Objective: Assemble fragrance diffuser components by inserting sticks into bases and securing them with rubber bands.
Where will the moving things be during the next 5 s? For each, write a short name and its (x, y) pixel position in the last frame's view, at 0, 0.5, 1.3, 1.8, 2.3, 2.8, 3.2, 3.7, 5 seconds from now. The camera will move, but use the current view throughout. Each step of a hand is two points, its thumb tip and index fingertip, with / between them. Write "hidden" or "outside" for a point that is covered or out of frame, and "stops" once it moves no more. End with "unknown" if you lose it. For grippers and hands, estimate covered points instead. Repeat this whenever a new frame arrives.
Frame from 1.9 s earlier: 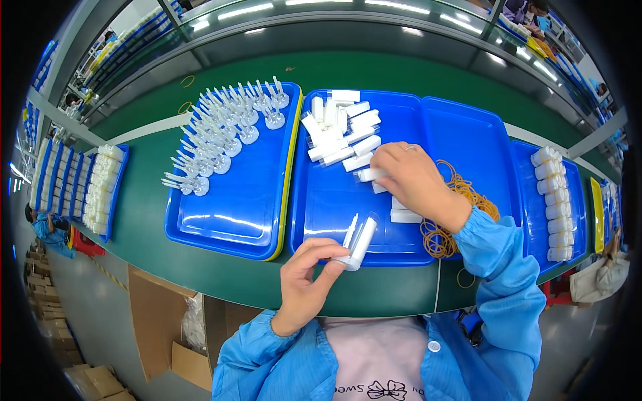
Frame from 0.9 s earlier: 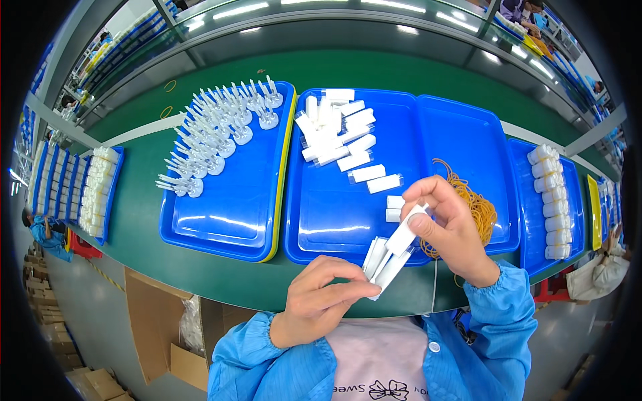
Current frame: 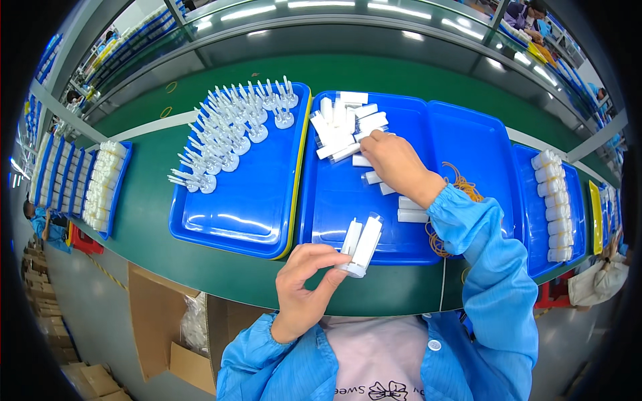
pronged diffuser base with white sticks: (357, 253) (359, 255) (382, 269) (390, 279) (392, 276) (358, 270) (353, 270) (394, 297) (392, 300)
white diffuser stick: (367, 243) (369, 245) (395, 268) (406, 281) hidden hidden hidden hidden hidden
white diffuser stick: (389, 143) (398, 141) (405, 228) (410, 261) (402, 271) hidden hidden hidden hidden
orange rubber band: (471, 276) (471, 276) (471, 276) (471, 276) (471, 276) (471, 276) (465, 278) (414, 291) hidden
left hand: (346, 270)/(344, 258) (346, 274)/(348, 262) (361, 294)/(380, 286) (366, 308)/(388, 299) (377, 298)/(361, 258) (387, 298)/(383, 233) (387, 299)/(377, 272) (412, 322)/(414, 285) (393, 301)/(387, 235)
right hand: (367, 162)/(366, 147) (408, 147)/(399, 135) (408, 209)/(401, 205) (411, 245)/(413, 237) (399, 267)/(405, 253) (494, 260)/(505, 230) (473, 274)/(480, 273) (425, 290)/(432, 289) (399, 315)/(401, 279)

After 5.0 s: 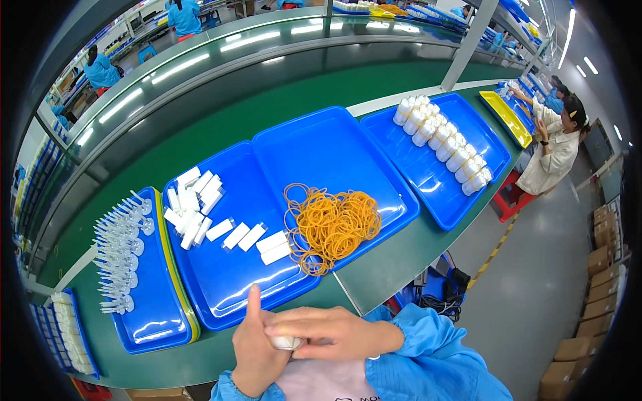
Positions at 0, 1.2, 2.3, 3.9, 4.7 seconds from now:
pronged diffuser base with white sticks: (285, 338) (433, 144) (321, 264) (385, 174) (429, 135)
orange rubber band: hidden hidden (326, 262) (384, 173) hidden
left hand: (300, 333)/(249, 288) (234, 322)/(221, 307) (278, 330)/(260, 299) (273, 316)/(251, 277) (242, 320)/(232, 297)
right hand: (298, 347)/(271, 322) (430, 136)/(437, 120) (343, 280)/(335, 231) (388, 181)/(391, 155) (425, 131)/(432, 119)

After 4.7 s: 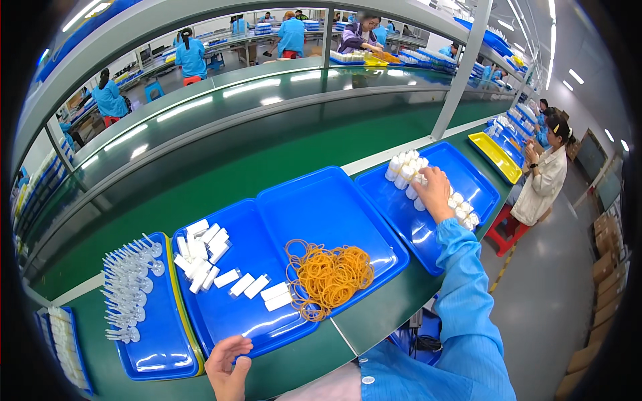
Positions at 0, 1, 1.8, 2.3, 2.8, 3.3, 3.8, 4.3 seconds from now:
pronged diffuser base: (155, 267) (155, 267) (155, 267) (153, 256) (226, 359) (248, 357) (262, 358) (233, 358)
white diffuser stick: (227, 278) (227, 278) (228, 278) (227, 266) (261, 300) (263, 311) (265, 345) (240, 342)
left hand: (247, 357)/(239, 336) (245, 360)/(238, 340) (161, 283)/(158, 281) (157, 257)/(150, 253) (236, 366)/(231, 357) (255, 362)/(253, 354) (269, 365)/(262, 356) (246, 367)/(236, 359)
right hand: (415, 184)/(421, 172) (425, 195)/(432, 184) (238, 275)/(230, 269) (238, 262)/(230, 256) (267, 281)/(263, 280) (265, 301)/(264, 291) (268, 340)/(266, 329) (210, 276)/(200, 264)

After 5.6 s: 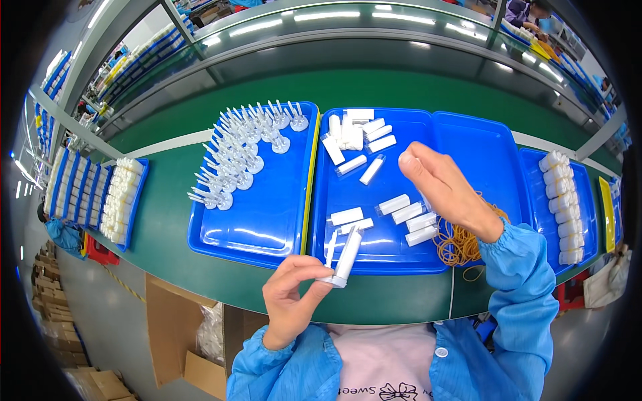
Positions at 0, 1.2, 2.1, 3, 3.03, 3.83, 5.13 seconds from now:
pronged diffuser base: (337, 271) (320, 254) (303, 257) (346, 263) (348, 265) (353, 270) (358, 267)
white diffuser stick: (348, 255) (329, 236) (310, 239) (357, 250) (359, 252) (368, 261) hidden
white diffuser stick: hidden (388, 203) (343, 195) (336, 203) stops
white diffuser stick: (346, 216) (346, 216) hidden (351, 209) (354, 211) (358, 256) (368, 253)
white diffuser stick: (358, 226) (358, 226) hidden hidden hidden hidden (366, 199)
left hand: (332, 283)/(329, 271) (313, 265)/(309, 252) (296, 267)/(292, 254) (337, 276)/(344, 266) (339, 278)/(345, 267) (342, 280)/(346, 266) (353, 282)/(359, 275)
right hand: (398, 163)/(411, 178) (413, 200)/(402, 196) (343, 231)/(339, 229) (350, 188)/(343, 186) (353, 188)/(347, 188) (355, 227)/(353, 231) (349, 194)/(347, 172)

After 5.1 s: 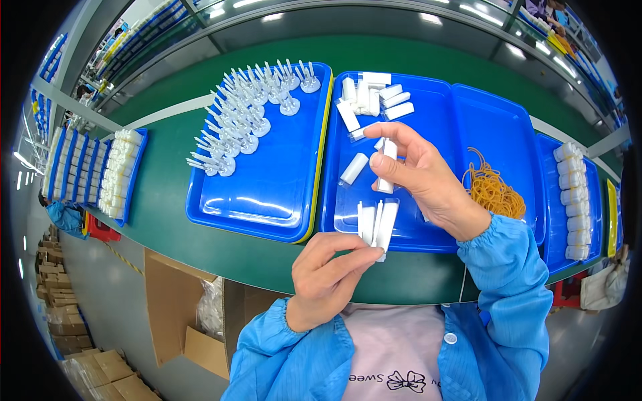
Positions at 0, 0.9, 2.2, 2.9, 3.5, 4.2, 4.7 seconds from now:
pronged diffuser base: (374, 241) (364, 242) (355, 237) (365, 245) (357, 253) (378, 258) (416, 228)
white diffuser stick: (353, 168) (353, 168) (354, 181) (367, 231) hidden hidden hidden
white diffuser stick: (387, 165) (374, 228) (368, 227) hidden hidden hidden hidden
left hand: (368, 258)/(376, 250) (353, 248)/(346, 235) (344, 255)/(354, 246) (355, 261)/(350, 241) (386, 276)/(385, 216) (411, 276)/(390, 214) (428, 243)/(419, 217)
right hand: (371, 159)/(366, 135) (376, 195)/(368, 197) (357, 173)/(337, 154) (366, 208)/(361, 205) (482, 150)/(475, 136) (474, 180)/(477, 177) (400, 287)/(388, 282)

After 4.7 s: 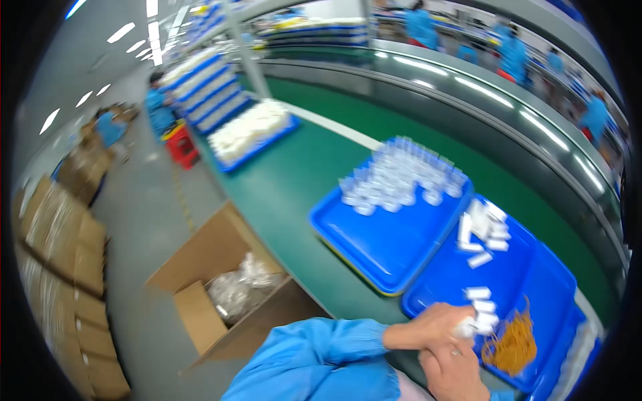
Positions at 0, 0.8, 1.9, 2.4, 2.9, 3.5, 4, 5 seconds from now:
pronged diffuser base: (464, 327) (443, 332) (559, 380) (567, 371) (565, 369) hidden hidden hidden
pronged diffuser base: (432, 194) (432, 194) (432, 194) (432, 194) (432, 194) (432, 194) (432, 194) (447, 232)
white diffuser stick: (478, 293) (478, 293) (478, 293) (478, 293) (478, 293) (478, 293) (478, 293) (513, 323)
left hand: (463, 342)/(467, 322) (443, 341)/(467, 300) (431, 312)/(440, 299) (433, 309)/(439, 297) (428, 306)/(434, 299) (423, 309)/(429, 302) (427, 217)/(431, 212) (440, 240)/(445, 225)
right hand: (435, 359)/(430, 352) (451, 353)/(459, 329) (552, 386)/(566, 376) (565, 370)/(576, 365) (569, 366)/(579, 360) (569, 360)/(584, 349) (487, 311)/(486, 302) (512, 326)/(519, 313)

